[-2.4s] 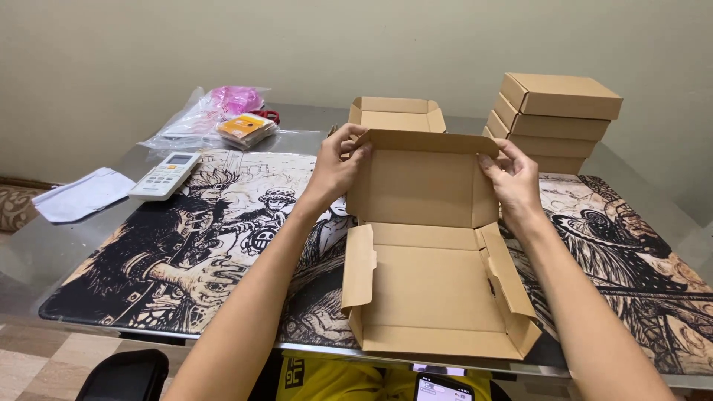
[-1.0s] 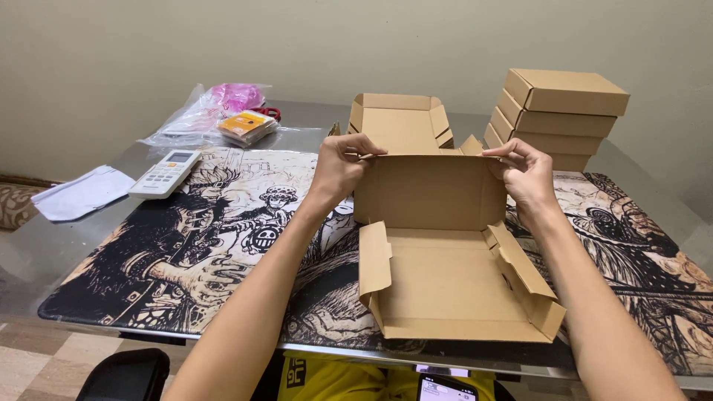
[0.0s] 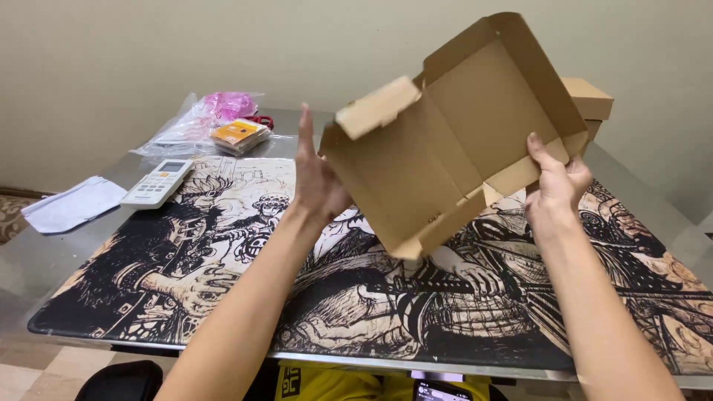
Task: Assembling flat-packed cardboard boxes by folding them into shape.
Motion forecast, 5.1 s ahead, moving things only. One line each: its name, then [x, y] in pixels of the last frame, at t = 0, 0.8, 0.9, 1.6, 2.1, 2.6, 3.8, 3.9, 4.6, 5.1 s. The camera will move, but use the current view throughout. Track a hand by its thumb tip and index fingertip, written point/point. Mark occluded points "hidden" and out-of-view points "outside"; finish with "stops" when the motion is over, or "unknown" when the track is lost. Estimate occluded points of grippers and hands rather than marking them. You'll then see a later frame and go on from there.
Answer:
brown cardboard mailer box: [446, 145] [417, 136] [413, 136] [398, 141] [396, 144] [394, 144] [463, 136] [469, 140] [435, 185] [431, 206]
left hand: [301, 109]/[363, 124] [314, 104]/[360, 103] [319, 105]/[365, 106] [344, 110]/[355, 115] [334, 112]/[340, 113] [332, 111]/[334, 111] [348, 142]/[353, 126] [353, 154]/[357, 124] [366, 150]/[370, 153] [381, 160]/[378, 175]
right hand: [533, 135]/[555, 136] [448, 158]/[468, 151] [450, 158]/[467, 146] [451, 174]/[456, 166] [443, 178]/[446, 154] [437, 177]/[445, 155] [512, 140]/[527, 152] [518, 140]/[533, 151] [477, 157]/[491, 163] [470, 167]/[478, 174]

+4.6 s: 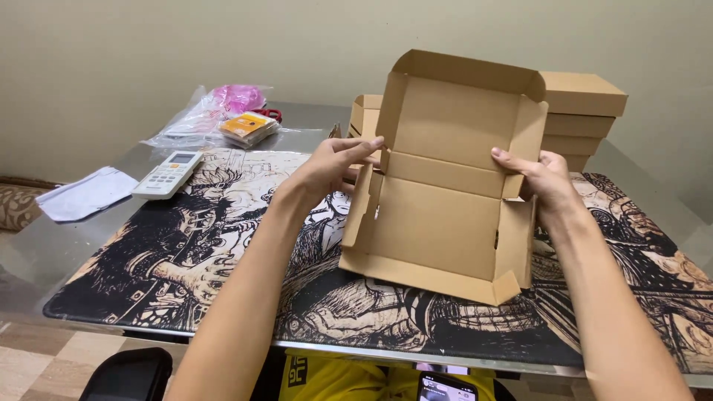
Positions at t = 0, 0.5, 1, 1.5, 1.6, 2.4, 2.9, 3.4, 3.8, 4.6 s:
brown cardboard mailer box: [446, 178] [441, 199] [380, 104] [382, 108] [384, 108] [386, 90] [384, 94] [381, 91] [381, 90] [393, 99]
left hand: [377, 142]/[380, 145] [392, 152]/[389, 167] [319, 128]/[315, 135] [346, 126]/[334, 132] [349, 126]/[335, 132] [346, 120]/[336, 127] [342, 107]/[340, 121] [367, 126]/[354, 119] [358, 135]/[344, 127] [373, 151]/[360, 131]
right hand: [490, 150]/[503, 156] [482, 160]/[490, 168] [501, 131]/[507, 118] [450, 165]/[468, 118] [461, 157]/[477, 117] [467, 146]/[468, 146] [459, 151]/[459, 151] [472, 145]/[467, 148] [446, 162]/[442, 160] [478, 143]/[473, 141]

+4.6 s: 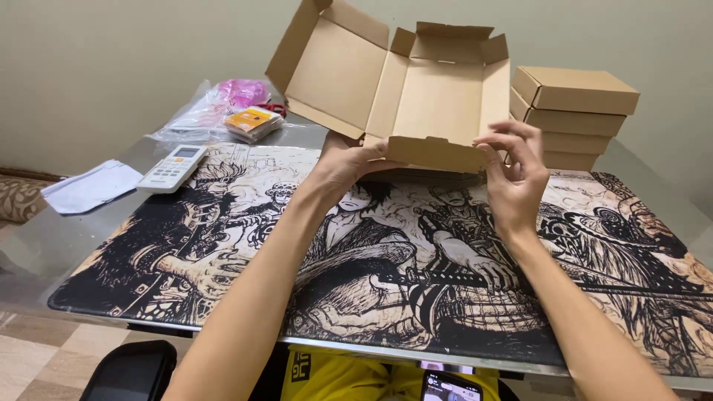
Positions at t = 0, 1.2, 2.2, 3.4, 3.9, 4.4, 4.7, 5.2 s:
brown cardboard mailer box: [399, 95] [405, 96] [421, 95] [450, 77] [454, 111] [440, 110] [475, 107] [474, 115]
left hand: [377, 148]/[364, 127] [399, 157]/[377, 127] [393, 150]/[382, 127] [400, 138]/[393, 119] [423, 170]/[420, 165] [412, 168]/[405, 166] [426, 153]/[412, 146] [408, 139]/[404, 127]
right hand: [485, 141]/[480, 139] [446, 163]/[462, 125] [456, 158]/[467, 121] [451, 159]/[479, 149] [439, 180]/[460, 146] [410, 202]/[447, 157] [428, 187]/[462, 149] [430, 174]/[445, 157]

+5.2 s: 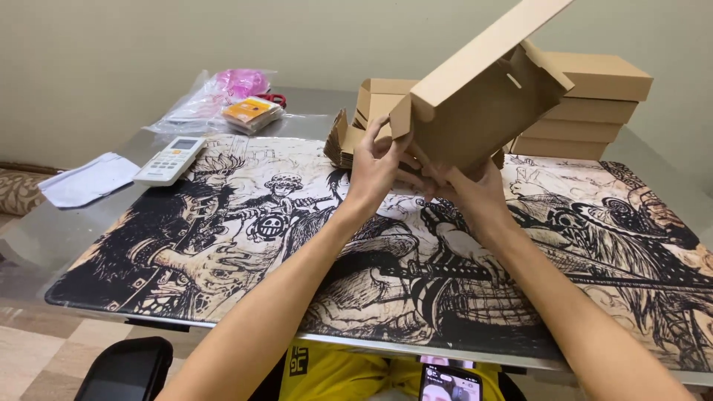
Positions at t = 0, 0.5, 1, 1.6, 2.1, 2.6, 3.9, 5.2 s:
brown cardboard mailer box: [479, 100] [444, 95] [459, 118] [465, 146] [494, 103] [481, 111] [479, 110] [460, 108]
left hand: [410, 126]/[406, 115] [373, 108]/[373, 116] [383, 121]/[376, 131] [369, 117]/[380, 123] [380, 104]/[389, 105] [420, 133]/[415, 103] [445, 146]/[423, 158] [472, 207]/[456, 165]
right hand: [433, 163]/[449, 145] [458, 162]/[467, 129] [533, 135]/[508, 149] [546, 165]/[516, 169] [510, 146]/[517, 143] [503, 130]/[500, 120] [521, 130]/[491, 136] [456, 170]/[447, 170]

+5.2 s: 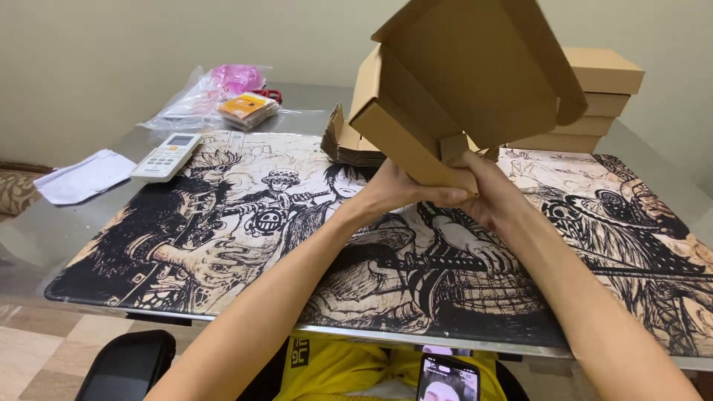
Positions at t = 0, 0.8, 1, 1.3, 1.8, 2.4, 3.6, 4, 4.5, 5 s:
brown cardboard mailer box: [451, 100] [473, 101] [530, 101] [488, 111] [480, 102] [454, 92] [464, 125] [476, 107] [473, 103] [465, 101]
left hand: [463, 197]/[447, 157] [466, 190]/[458, 166] [464, 183]/[453, 154] [461, 186]/[439, 186] [463, 181]/[445, 188] [439, 147]/[422, 153] [401, 128]/[391, 120] [422, 143]/[377, 90] [419, 144]/[387, 102] [418, 127]/[394, 107]
right hand: [448, 162]/[439, 162] [468, 149]/[471, 154] [468, 153]/[472, 159] [459, 160]/[467, 167] [455, 165]/[463, 163] [476, 128]/[473, 151] [506, 110]/[507, 127] [505, 121]/[501, 141] [525, 116]/[508, 133] [531, 115]/[512, 136]

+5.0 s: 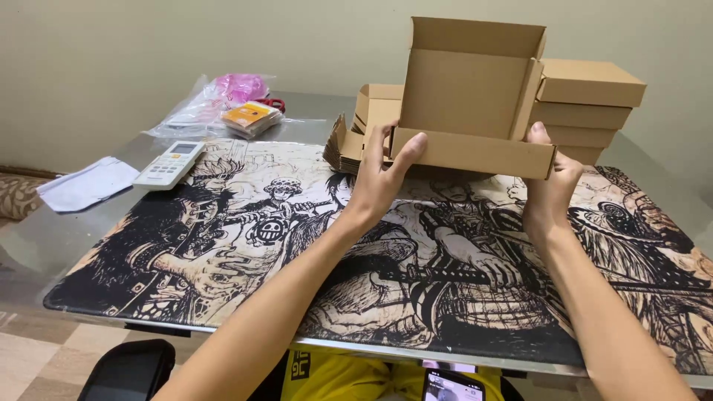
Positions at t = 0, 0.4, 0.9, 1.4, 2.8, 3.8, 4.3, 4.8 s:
brown cardboard mailer box: [470, 111] [473, 117] [451, 161] [442, 170] [444, 171] [441, 175] [458, 176] [510, 176]
stack of flat cardboard box blanks: [370, 125] [370, 125] [370, 125] [370, 125] [370, 125] [370, 125] [370, 125] [404, 133]
left hand: [424, 138]/[399, 117] [433, 147]/[399, 135] [407, 138]/[380, 138] [410, 136]/[377, 142] [405, 135]/[398, 136] [383, 128]/[388, 127] [416, 139]/[414, 122] [347, 150]/[332, 136]
right hand: [536, 126]/[517, 147] [524, 134]/[511, 160] [516, 126]/[501, 135] [513, 130]/[512, 130] [524, 151]/[523, 134] [507, 148]/[502, 139] [522, 152]/[511, 153] [571, 140]/[570, 147]

